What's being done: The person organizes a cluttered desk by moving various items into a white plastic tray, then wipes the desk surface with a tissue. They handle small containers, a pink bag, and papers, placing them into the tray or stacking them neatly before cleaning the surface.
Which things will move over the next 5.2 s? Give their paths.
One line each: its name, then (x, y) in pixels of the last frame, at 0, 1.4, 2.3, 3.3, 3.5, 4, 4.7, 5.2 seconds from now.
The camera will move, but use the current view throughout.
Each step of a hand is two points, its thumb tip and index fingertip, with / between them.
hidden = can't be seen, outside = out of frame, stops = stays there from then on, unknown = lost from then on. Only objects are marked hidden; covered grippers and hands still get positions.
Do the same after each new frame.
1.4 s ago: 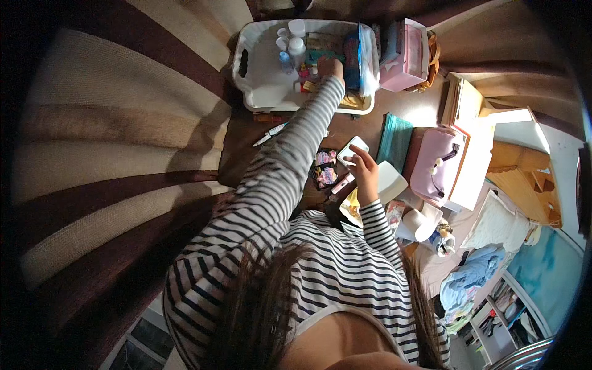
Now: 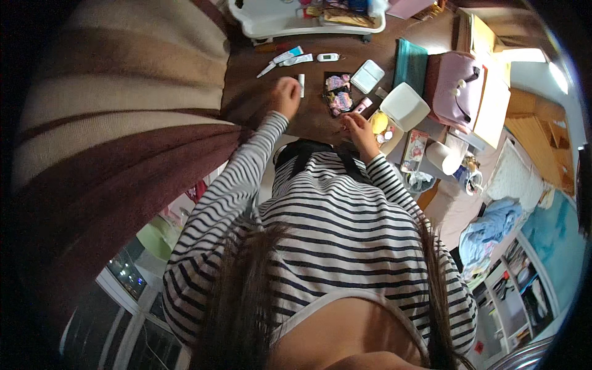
cream box with cartoon girl lid: (392, 122) (384, 127) (385, 130) (274, 14) (265, 17) (271, 16) (283, 17) (274, 15)
left hand: (299, 87)/(296, 86) (355, 129)/(347, 129) (374, 131)/(357, 122) (248, 30)/(254, 35) (247, 39)/(246, 45) (258, 36)/(246, 33) (267, 27)/(257, 38) (248, 42)/(246, 44)
right hand: (345, 118)/(341, 115) (432, 114)/(420, 108) (390, 138)/(393, 134) (294, 17)/(294, 20) (284, 15)/(286, 19) (289, 18)/(291, 23) (297, 28)/(301, 28) (303, 14)/(307, 9)

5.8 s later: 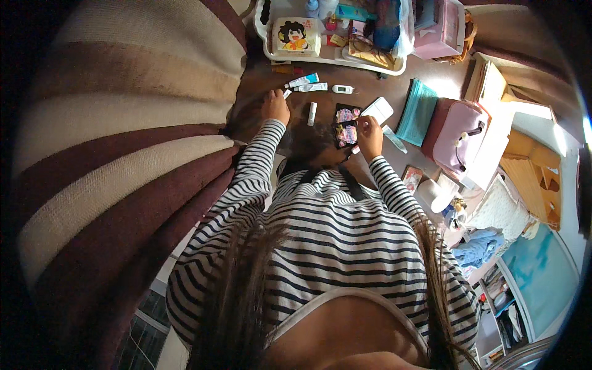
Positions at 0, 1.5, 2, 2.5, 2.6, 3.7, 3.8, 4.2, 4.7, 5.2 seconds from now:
black and pink sachets: (347, 126) (347, 126) (347, 126) (349, 129) (349, 131) (366, 150) (372, 157) (370, 159) (340, 115) (309, 102)
flat red and cream illustrated packet: (412, 177) (412, 177) (412, 177) (412, 177) (412, 177) (409, 179) (408, 180) (401, 175) (390, 123) (346, 96)
bunch of white and blue ointment tubes: (302, 84) (296, 103) (299, 108) stops
left hand: (283, 101)/(280, 95) (295, 111)/(290, 97) (326, 124)/(328, 102) (345, 131)/(343, 116) (346, 133)/(341, 118) (363, 146)/(364, 141) (370, 152)/(370, 149) (368, 154)/(365, 145) (335, 112)/(332, 109) (305, 99)/(303, 101)
right hand: (361, 123)/(360, 120) (370, 121)/(393, 105) (382, 128)/(391, 123) (366, 140)/(374, 143) (364, 137)/(374, 137) (394, 179)/(411, 191) (394, 183)/(413, 196) (382, 180)/(401, 184) (396, 132)/(389, 132) (356, 106)/(354, 104)

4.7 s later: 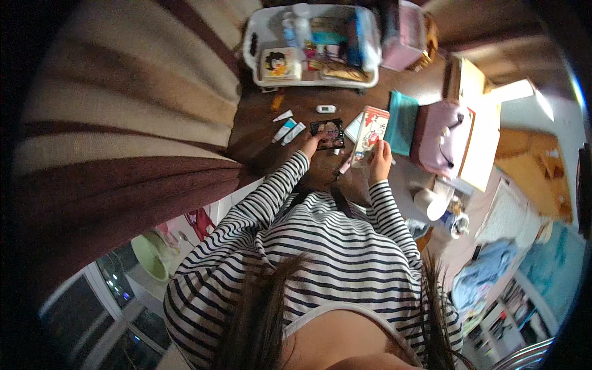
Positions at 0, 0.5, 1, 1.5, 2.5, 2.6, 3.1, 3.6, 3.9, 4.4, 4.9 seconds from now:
black and pink sachets: (327, 133) (301, 126) (304, 115) (310, 117) (289, 108) (287, 110) (293, 111) (287, 113) (282, 99) (268, 62) (274, 106)
flat red and cream illustrated packet: (371, 132) (324, 110) (344, 88) (333, 98) (269, 27) (266, 26) (265, 39) hidden hidden hidden hidden
left hand: (323, 131)/(322, 130) (296, 123)/(296, 127) (298, 113)/(298, 114) (309, 111)/(306, 113) (283, 104)/(280, 102) (281, 105)/(279, 105) (287, 106)/(284, 104) (280, 107)/(281, 107) (269, 93)/(264, 93) (266, 43)/(266, 45) (271, 102)/(264, 104)
right hand: (380, 141)/(374, 143) (336, 119)/(336, 119) (356, 101)/(356, 100) (347, 110)/(344, 104) (271, 39)/(281, 32) (269, 40)/(278, 33) (270, 50)/(278, 45) (261, 67)/(265, 65) (281, 72)/(282, 72) (305, 80)/(303, 82) (289, 102)/(288, 100)

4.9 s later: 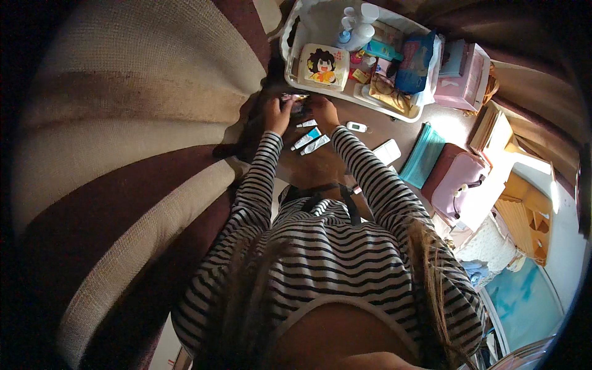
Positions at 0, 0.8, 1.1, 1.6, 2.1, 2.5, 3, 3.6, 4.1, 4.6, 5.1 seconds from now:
black and pink sachets: (294, 102) (280, 98) (300, 29) (318, 24) stops
bunch of white and blue ointment tubes: (309, 138) (309, 138) (309, 138) (309, 138) (309, 138) (309, 138) (308, 133) (321, 82) hidden hidden hidden
orange tube with red cap: (305, 102) (305, 102) (305, 102) (305, 102) (304, 101) (292, 114) stops
left hand: (293, 100)/(283, 98) (276, 98)/(270, 89) (291, 26)/(280, 22) (302, 24)/(298, 13) (301, 107)/(293, 99) (300, 128)/(286, 108) (306, 130)/(304, 124) (328, 70)/(329, 71) (293, 31)/(293, 26) (351, 135)/(355, 122) (354, 142)/(352, 132)
right hand: (312, 103)/(310, 98) (316, 113)/(316, 110) (319, 99)/(315, 100) (331, 102)/(327, 101) (350, 131)/(346, 132) (342, 138)/(341, 136) (339, 143)/(337, 142) (345, 138)/(341, 138) (361, 143)/(356, 141) (369, 169)/(365, 167) (368, 149)/(364, 144)

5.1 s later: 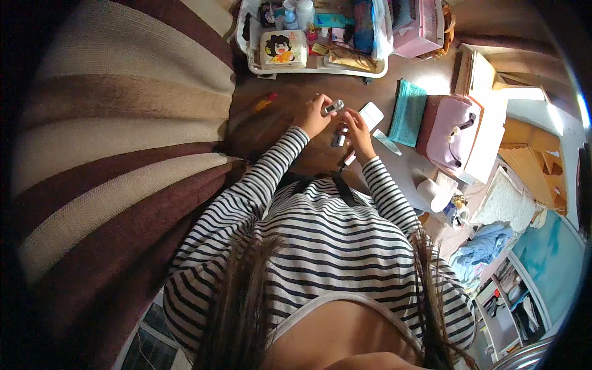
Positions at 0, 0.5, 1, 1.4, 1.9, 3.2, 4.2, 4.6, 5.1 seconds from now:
small white cylindrical stick: (341, 138) (341, 138) (341, 138) (345, 132) (305, 94) hidden hidden hidden hidden
white digital thermometer: (333, 107) (315, 53) (313, 59) stops
pink cosmetic tube: (351, 158) (351, 158) (351, 158) (351, 158) (337, 139) (339, 112) (267, 13) stops
left hand: (333, 114)/(328, 104) (308, 97)/(302, 92) (319, 108)/(316, 105) (347, 143)/(339, 132) (309, 102)/(302, 101) (331, 123)/(327, 122) (283, 115)/(275, 109) (276, 97)/(265, 93) (292, 75)/(271, 63)
right hand: (347, 115)/(343, 113) (318, 49)/(320, 47) (337, 46)/(335, 43) (366, 142)/(375, 147) (335, 138)/(341, 138) (339, 114)/(337, 115) (297, 105)/(300, 101) (316, 124)/(316, 120) (324, 138)/(325, 137)

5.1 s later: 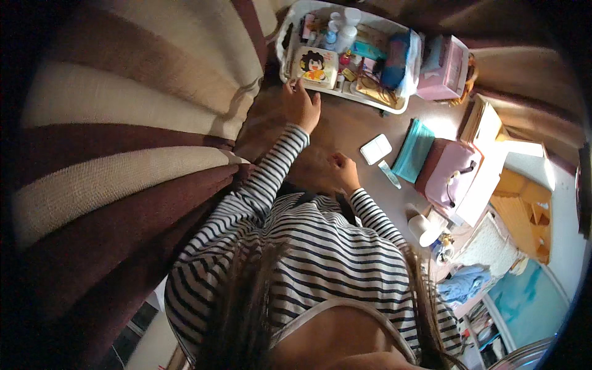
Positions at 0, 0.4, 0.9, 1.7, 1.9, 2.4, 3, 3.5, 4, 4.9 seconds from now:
small white rectangular case: (376, 149) (376, 149) (361, 141) (316, 146) (330, 137) (363, 147) (350, 144) (318, 78) (322, 58) (322, 58)
left hand: (317, 93)/(300, 77) (356, 159)/(355, 141) (355, 155)/(355, 130) (321, 152)/(312, 129) (327, 153)/(324, 127) (357, 159)/(355, 135) (341, 144)/(341, 138) (310, 83)/(304, 80) (294, 86)/(288, 87) (289, 82)/(274, 78)
right hand: (332, 158)/(333, 158) (375, 168)/(382, 164) (377, 177)/(383, 171) (309, 109)/(309, 101) (345, 160)/(351, 148) (380, 148)/(390, 146) (362, 142)/(358, 142) (344, 124)/(338, 124) (384, 112)/(378, 111) (377, 89)/(367, 86)

